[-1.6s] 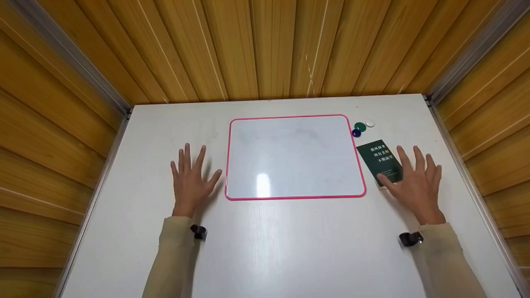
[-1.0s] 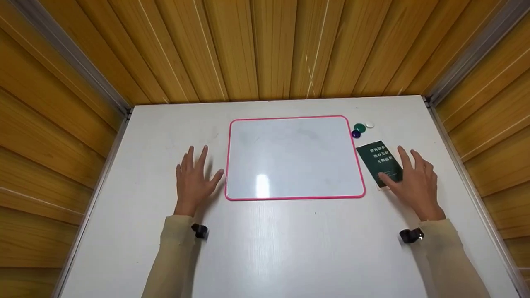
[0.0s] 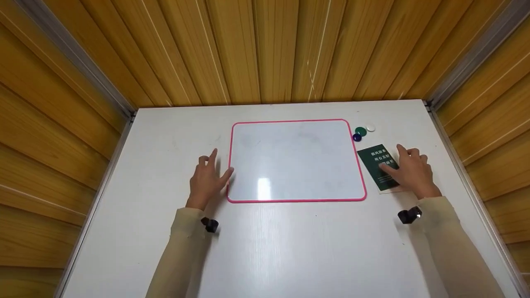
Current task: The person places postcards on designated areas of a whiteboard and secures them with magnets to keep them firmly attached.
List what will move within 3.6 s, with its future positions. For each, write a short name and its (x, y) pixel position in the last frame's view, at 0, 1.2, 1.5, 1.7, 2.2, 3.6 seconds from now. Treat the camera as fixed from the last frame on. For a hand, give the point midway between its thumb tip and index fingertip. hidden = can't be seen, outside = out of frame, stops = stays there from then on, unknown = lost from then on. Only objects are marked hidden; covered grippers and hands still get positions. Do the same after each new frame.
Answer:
left hand: (228, 162) (238, 173) stops

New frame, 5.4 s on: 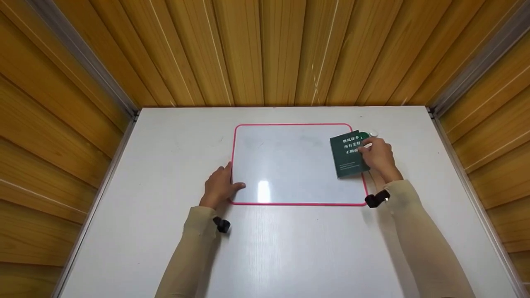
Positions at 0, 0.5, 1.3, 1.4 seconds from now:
right hand: (365, 148) (360, 149) (355, 147) (354, 149)

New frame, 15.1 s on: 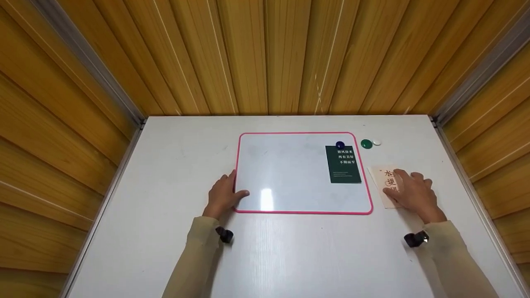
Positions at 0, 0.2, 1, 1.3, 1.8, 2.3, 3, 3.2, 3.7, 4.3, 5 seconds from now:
pale pink postcard with red calligraphy: (394, 186) (395, 187) (395, 186) (395, 186) (393, 184) (395, 181) (395, 181) (395, 178) (393, 167) (385, 157) (370, 148)
right hand: (394, 183) (395, 185) (395, 185) (394, 185) (395, 184) (401, 181) (408, 176) (408, 172) (405, 160) (397, 149) (381, 141)

